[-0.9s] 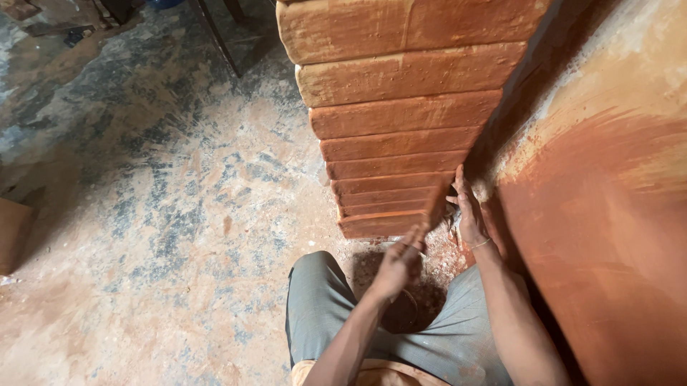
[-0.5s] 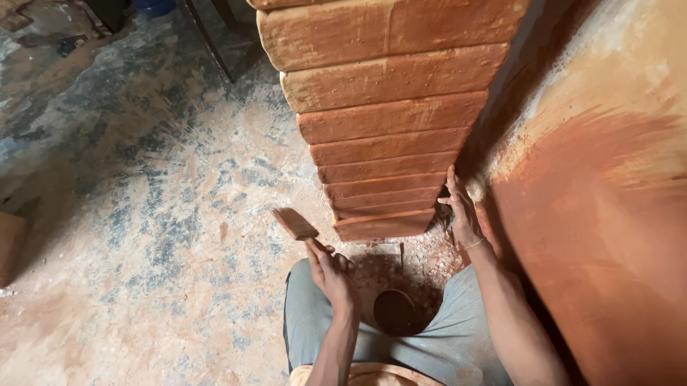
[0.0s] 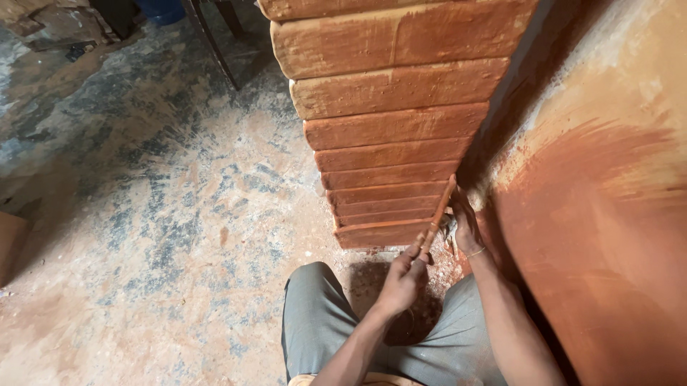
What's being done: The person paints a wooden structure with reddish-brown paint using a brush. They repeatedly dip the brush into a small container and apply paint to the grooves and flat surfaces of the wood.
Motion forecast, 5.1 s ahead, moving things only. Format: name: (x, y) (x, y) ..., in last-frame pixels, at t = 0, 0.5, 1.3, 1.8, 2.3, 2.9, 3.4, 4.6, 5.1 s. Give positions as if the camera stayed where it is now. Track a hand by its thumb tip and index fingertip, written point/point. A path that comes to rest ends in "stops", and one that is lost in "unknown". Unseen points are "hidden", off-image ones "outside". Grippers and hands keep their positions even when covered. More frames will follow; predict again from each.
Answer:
flat paintbrush with wooden handle: (439, 213) (327, 218) (298, 219) (439, 189) (329, 211) (329, 213) (450, 213) (415, 167) (330, 198)
left hand: (424, 251)/(428, 239) (345, 243)/(330, 226) (318, 249)/(300, 227) (428, 234)/(428, 212) (351, 238)/(331, 214) (342, 245)/(340, 226) (439, 250)/(444, 229) (400, 215)/(397, 187) (348, 220)/(328, 196)
right hand: (456, 197)/(454, 179) (454, 202)/(463, 173) (447, 207)/(452, 182) (447, 208)/(452, 184) (443, 207)/(451, 182) (411, 207)/(412, 178) (413, 206)/(417, 177) (417, 203)/(413, 194) (413, 202)/(419, 179)

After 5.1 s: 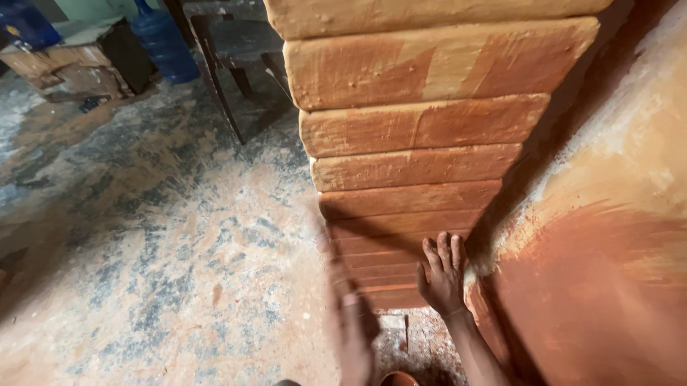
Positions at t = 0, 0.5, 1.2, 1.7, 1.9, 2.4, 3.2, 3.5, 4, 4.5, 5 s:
flat paintbrush with wooden handle: (334, 266) (401, 290) outside outside outside outside outside outside (423, 238) (321, 259) (425, 276)
left hand: (354, 292)/(332, 262) (393, 339)/(389, 301) outside outside outside outside outside outside (404, 278)/(415, 264) (344, 315)/(322, 282) (418, 329)/(407, 292)
right hand: (420, 264)/(426, 240) (417, 274)/(430, 243) (424, 274)/(433, 248) (424, 273)/(433, 247) (425, 274)/(433, 247) (425, 276)/(435, 249) (425, 281)/(430, 252) (423, 276)/(428, 247) (418, 279)/(422, 249) (417, 274)/(420, 246) (431, 288)/(437, 260)

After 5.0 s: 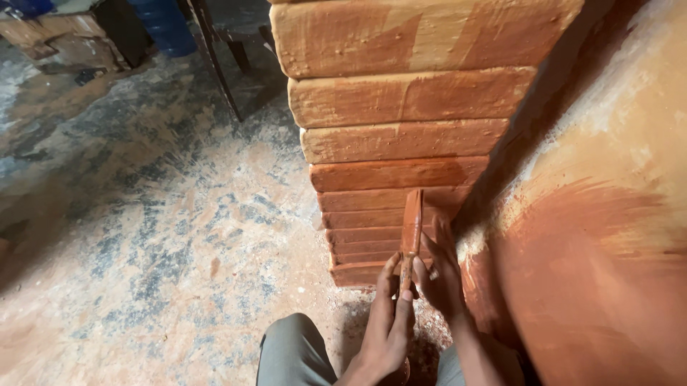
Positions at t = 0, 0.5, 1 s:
flat paintbrush with wooden handle: (410, 241) (453, 243) (360, 224)
left hand: (402, 288)/(393, 257) (406, 293)/(412, 274) (307, 230)/(312, 210)
right hand: (418, 256)/(424, 230) (455, 273)/(456, 254) (361, 255)/(355, 249)

